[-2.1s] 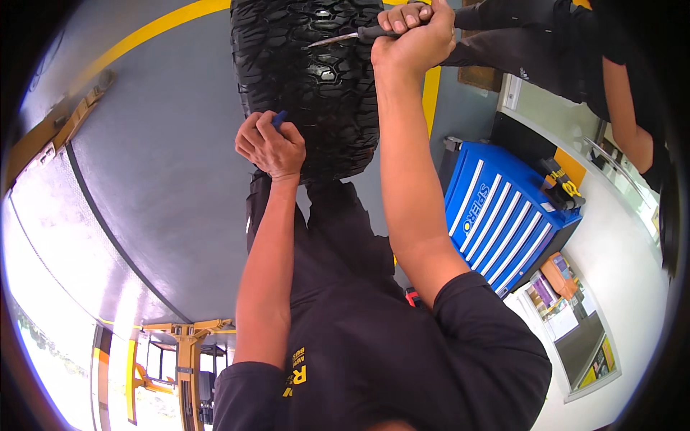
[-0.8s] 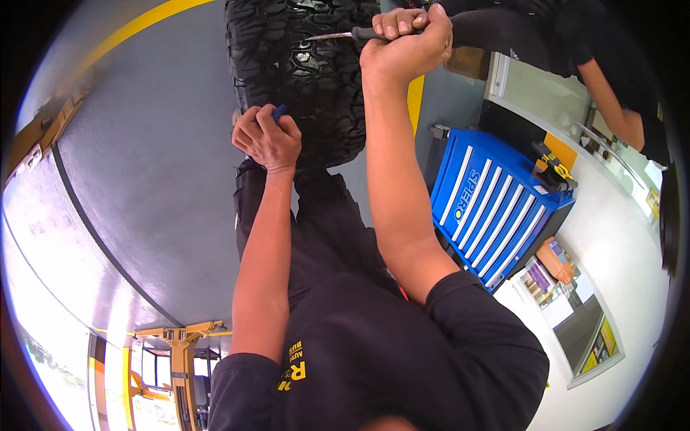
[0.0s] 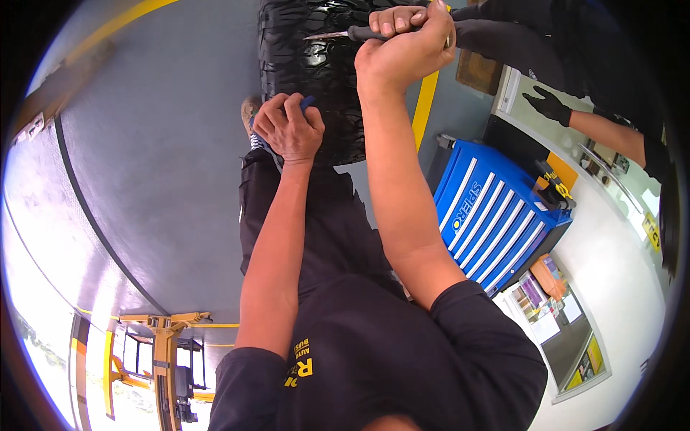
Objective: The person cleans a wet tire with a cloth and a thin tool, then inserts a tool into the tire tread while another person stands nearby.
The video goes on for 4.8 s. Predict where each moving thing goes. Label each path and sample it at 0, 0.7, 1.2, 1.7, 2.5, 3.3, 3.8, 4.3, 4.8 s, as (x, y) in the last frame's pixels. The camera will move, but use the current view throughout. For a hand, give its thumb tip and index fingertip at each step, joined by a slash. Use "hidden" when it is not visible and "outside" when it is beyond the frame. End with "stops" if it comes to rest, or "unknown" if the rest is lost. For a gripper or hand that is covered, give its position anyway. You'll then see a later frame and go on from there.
black off-road tire: (315, 73) (309, 34) (368, 15) (440, 27) (453, 29) (485, 2) outside (497, 2) outside
black-handled screwdriver: (359, 33) outside (484, 25) (531, 41) (497, 11) outside outside (523, 22) outside
blue and green cloth: (304, 106) (299, 88) (322, 76) (379, 6) (398, 5) outside outside (429, 4) outside
left hand: (303, 107)/(299, 95) (298, 91)/(294, 79) (322, 71)/(323, 59) outside (441, 2)/outside (470, 2)/outside outside (490, 27)/(497, 12) outside
right hand: (444, 3)/(424, 20) outside (544, 36)/(525, 42) (569, 53)/(556, 54) outside unknown

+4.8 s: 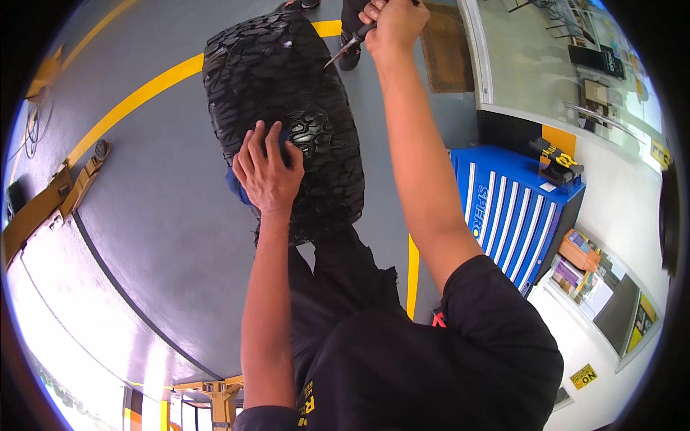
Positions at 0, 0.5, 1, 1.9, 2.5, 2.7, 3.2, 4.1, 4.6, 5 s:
black off-road tire: (285, 119) (283, 120) (275, 155) (234, 177) (300, 222) (319, 241) (324, 276) (323, 297) (330, 304) (330, 304)
black-handled screwdriver: (359, 36) (346, 30) (307, 72) (280, 104) (338, 182) (357, 224) (375, 232) (368, 294) (354, 325) (364, 328)
blue and green cloth: (241, 183) (236, 186) (229, 194) (223, 235) (257, 246) (283, 279) (301, 315) (338, 320) (315, 330) (313, 332)
left hand: (284, 143)/(276, 122) (279, 144)/(271, 125) (269, 159)/(257, 146) (260, 205)/(254, 197) (296, 203)/(289, 191) (313, 242)/(306, 233) (322, 290)/(316, 288) (340, 307)/(332, 302) (339, 311)/(333, 309) (339, 312)/(334, 312)
right hand: outside outside (359, 32)/(339, 50) (291, 114)/(285, 94) (342, 205)/(348, 189) (350, 240)/(368, 229) (366, 244)/(381, 231) (364, 305)/(370, 294) (352, 332)/(348, 322) (359, 332)/(352, 328)

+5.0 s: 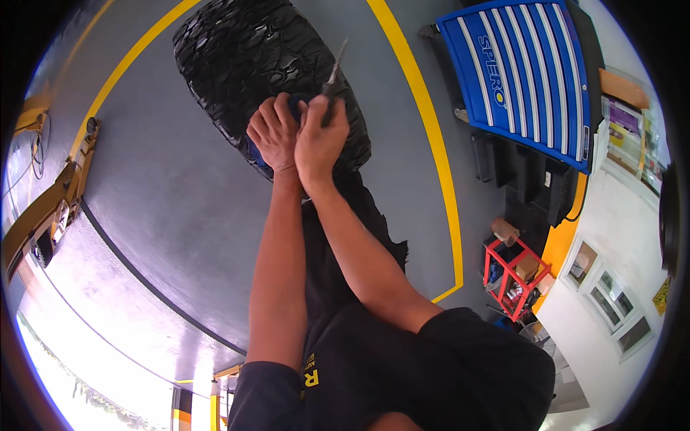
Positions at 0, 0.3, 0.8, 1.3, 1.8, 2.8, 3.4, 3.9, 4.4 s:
black off-road tire: (270, 81) (259, 93) (270, 102) (266, 97) (258, 85) (279, 75) (299, 103) (298, 105) (323, 145)
black-handled screwdriver: (329, 88) (287, 110) (245, 147) (213, 161) (238, 106) (299, 78) (346, 104) (324, 103) (352, 108)
blue and green cloth: (261, 151) (263, 165) (318, 122) (314, 131) (317, 128) (261, 151) (325, 161) (324, 159) (345, 190)
left hand: (297, 105)/(282, 95) (291, 119)/(280, 110) (309, 113)/(298, 108) (308, 109)/(295, 104) (304, 111)/(290, 106) (270, 83)/(259, 80) (295, 120)/(287, 115) (296, 116)/(287, 113) (319, 161)/(313, 158)
right hand: (320, 94)/(311, 99) (300, 116)/(294, 131) (249, 152)/(251, 167) (213, 162)/(209, 172) (225, 122)/(227, 128) (302, 86)/(313, 94) (336, 96)/(339, 116) (331, 110)/(340, 121) (358, 107)/(359, 117)

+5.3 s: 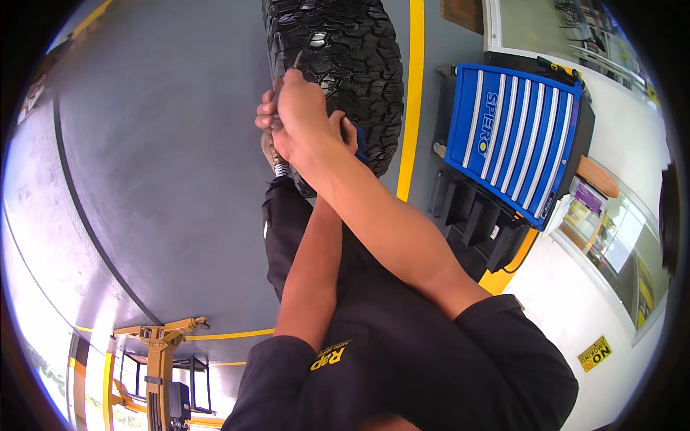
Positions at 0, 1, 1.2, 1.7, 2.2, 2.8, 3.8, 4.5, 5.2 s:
black off-road tire: (340, 81) (334, 69) (331, 73) (348, 85) (360, 71) (341, 85) (332, 104) (347, 103) (346, 110)
black-handled screwdriver: (292, 73) (305, 69) (372, 65) (402, 54) (403, 65) (404, 78) (331, 69) (342, 55) (330, 54)
blue and green cloth: (358, 142) (352, 141) (349, 147) (361, 163) (328, 190) (356, 159) (338, 182) (350, 132) (349, 136)
left hand: (344, 117)/(340, 113) (346, 120)/(337, 111) (343, 121)/(338, 112) (350, 141)/(348, 134) (360, 163)/(354, 154) (350, 134)/(348, 127) (339, 167)/(339, 162) (358, 99)/(350, 86) (355, 99)/(350, 90)
right hand: (285, 78)/(276, 84) (312, 71)/(305, 83) (372, 66)/(371, 79) (406, 51)/(417, 61) (364, 100)/(361, 76) (402, 89)/(404, 71) (341, 69)/(333, 63) (343, 46)/(342, 45) (335, 51)/(340, 43)

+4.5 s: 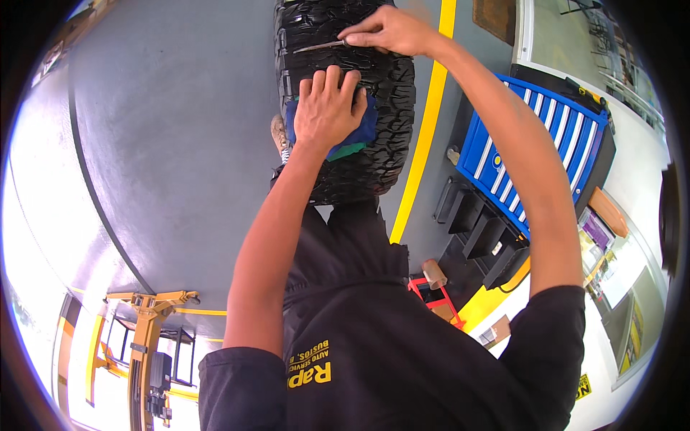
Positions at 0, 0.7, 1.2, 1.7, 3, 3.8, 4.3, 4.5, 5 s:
black off-road tire: (347, 95) (346, 103) (351, 107) (370, 101) (368, 95) (368, 57) (360, 44) (324, 70) (340, 87)
black-handled screwdriver: (345, 42) (330, 39) (387, 42) (380, 41) (387, 53) (374, 60) outside (410, 3) (440, 35)
blue and green cloth: (347, 127) (346, 131) (354, 134) (362, 134) (364, 132) (373, 126) (360, 127) (326, 152) (308, 110)
left hand: (360, 91)/(353, 77) (357, 92)/(352, 81) (362, 93)/(358, 82) (367, 95)/(365, 83) (369, 95)/(367, 84) (373, 89)/(373, 76) (361, 107)/(364, 97) (329, 131)/(331, 124) (274, 63)/(273, 66)
right hand: (345, 32)/(346, 31) (335, 37)/(344, 29) (371, 7)/(363, 9) (386, 57)/(398, 57) (401, 65)/(401, 53) (391, 54)/(383, 42) outside (393, 1)/(403, 13) (431, 34)/(425, 45)

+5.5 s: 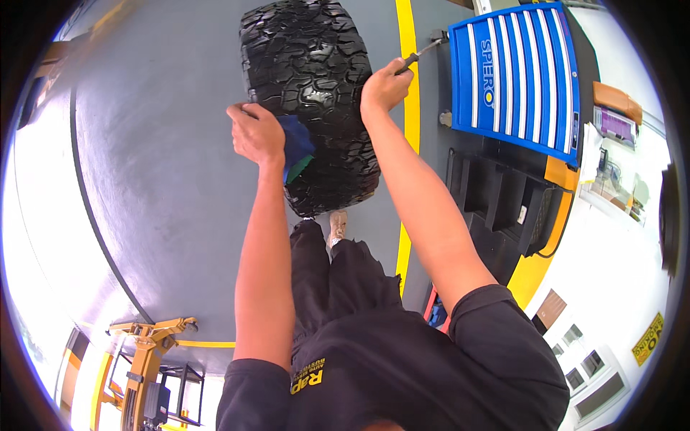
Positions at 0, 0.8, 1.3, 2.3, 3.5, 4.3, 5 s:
black off-road tire: (313, 106) (317, 144) (317, 184) (333, 227) (334, 245) (350, 274) (360, 301)
black-handled screwdriver: (410, 60) (397, 138) (391, 186) (408, 203) (364, 258) (342, 295) (339, 338)
blue and green cloth: (294, 147) (294, 181) (304, 229) (318, 269) (293, 309) (324, 253) (360, 283)
left hand: (247, 105)/(245, 108) (279, 122)/(272, 125) (285, 185)/(278, 184) (301, 238)/(296, 235) (299, 283)/(303, 275) (348, 261)/(360, 249) (359, 304)/(390, 291)
right hand: (402, 57)/(396, 69) (383, 142)/(391, 146) (377, 190)/(384, 191) (398, 205)/(401, 210) (352, 261)/(363, 264) (334, 295)/(330, 293) (340, 336)/(329, 329)

